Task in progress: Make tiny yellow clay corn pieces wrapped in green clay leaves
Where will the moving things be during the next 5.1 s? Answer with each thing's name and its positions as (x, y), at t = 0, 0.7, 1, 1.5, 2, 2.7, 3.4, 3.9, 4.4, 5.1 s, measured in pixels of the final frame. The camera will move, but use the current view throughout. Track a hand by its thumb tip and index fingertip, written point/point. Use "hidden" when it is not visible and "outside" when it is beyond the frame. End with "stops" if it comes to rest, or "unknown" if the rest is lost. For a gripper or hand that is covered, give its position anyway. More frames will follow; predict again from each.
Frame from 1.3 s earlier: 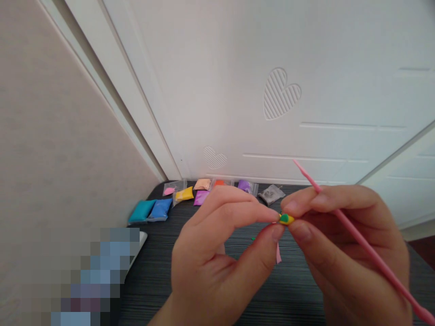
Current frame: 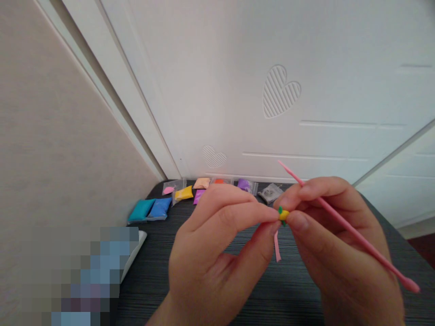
tiny yellow clay corn with green leaves: (283, 215) (282, 215) (282, 214) (280, 213) (274, 211) (276, 212) (274, 214) stops
thin pink sculpting tool: (349, 227) (349, 227) (350, 229) (349, 231) (350, 236) (350, 237) (348, 246) (344, 246) (339, 245) (340, 246)
left hand: (266, 225)/(282, 221) (269, 225)/(280, 220) (268, 224)/(281, 218) (266, 222)/(276, 212) (269, 219)/(277, 207) (264, 217)/(269, 210) (265, 217)/(270, 208) (264, 220)/(273, 211) (265, 221)/(276, 214) (267, 221)/(278, 214)
right hand: (290, 219)/(303, 198) (289, 219)/(300, 198) (290, 217)/(302, 199) (286, 216)/(299, 197) (287, 221)/(300, 200) (284, 224)/(299, 204) (284, 230)/(304, 207) (286, 232)/(298, 210) (284, 232)/(294, 217) (286, 236)/(296, 222)

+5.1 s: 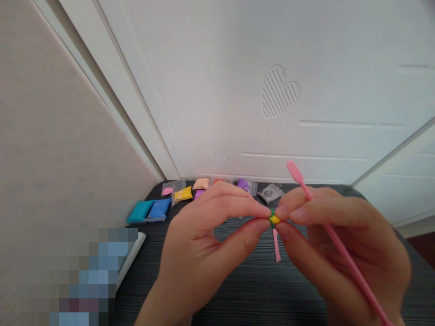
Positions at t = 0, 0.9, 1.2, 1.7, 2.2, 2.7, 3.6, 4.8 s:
tiny yellow clay corn with green leaves: (274, 218) (253, 194) (268, 198) (279, 215) (278, 217) stops
thin pink sculpting tool: (341, 247) (318, 248) (315, 249) (304, 249) (298, 249) stops
left hand: (267, 223)/(278, 216) (242, 198)/(246, 194) (267, 199)/(268, 198) (287, 216)/(287, 217) (286, 216)/(285, 216) (285, 217)/(285, 218) (250, 241)/(253, 235) (218, 225)/(220, 236)

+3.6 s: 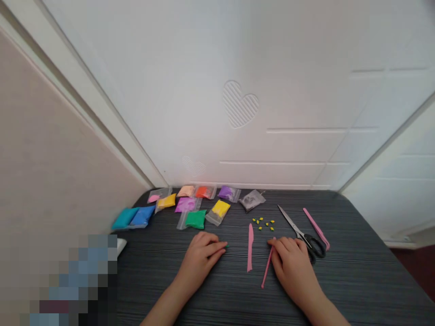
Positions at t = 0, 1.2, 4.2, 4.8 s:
left hand: (222, 250)/(227, 244) (190, 235)/(191, 246) (138, 204)/(146, 203) (200, 229)/(205, 212)

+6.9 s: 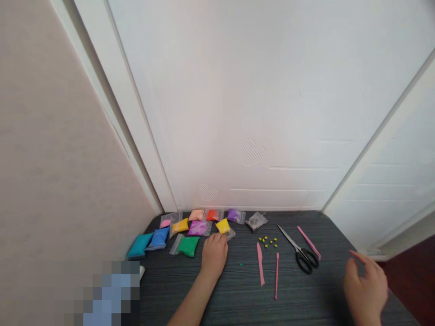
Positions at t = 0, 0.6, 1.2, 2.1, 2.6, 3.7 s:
bag of bright yellow clay: (224, 228) (219, 229) (224, 282) (226, 286) (223, 278) (231, 267)
left hand: (226, 242)/(228, 241) (217, 237)/(218, 237) (212, 272)/(210, 276) (227, 278)/(233, 263) (219, 269)/(217, 259) (236, 291)/(232, 287)

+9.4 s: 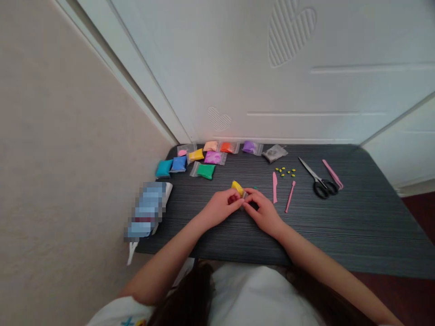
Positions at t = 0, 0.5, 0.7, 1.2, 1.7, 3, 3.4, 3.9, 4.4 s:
bag of bright yellow clay: (238, 188) (240, 185) (239, 185) (239, 184) (237, 185) (237, 185) (237, 183) (232, 185) (228, 187)
left hand: (243, 200)/(241, 204) (245, 200)/(243, 198) (244, 200)/(243, 197) (241, 198)/(243, 195) (240, 198)/(242, 196) (240, 202)/(242, 199) (237, 200)/(237, 200) stops
right hand: (245, 204)/(244, 206) (246, 202)/(244, 203) (246, 202)/(243, 203) (248, 201)/(243, 201) (247, 201)/(243, 195) (244, 199)/(241, 198) (239, 196)/(237, 198) stops

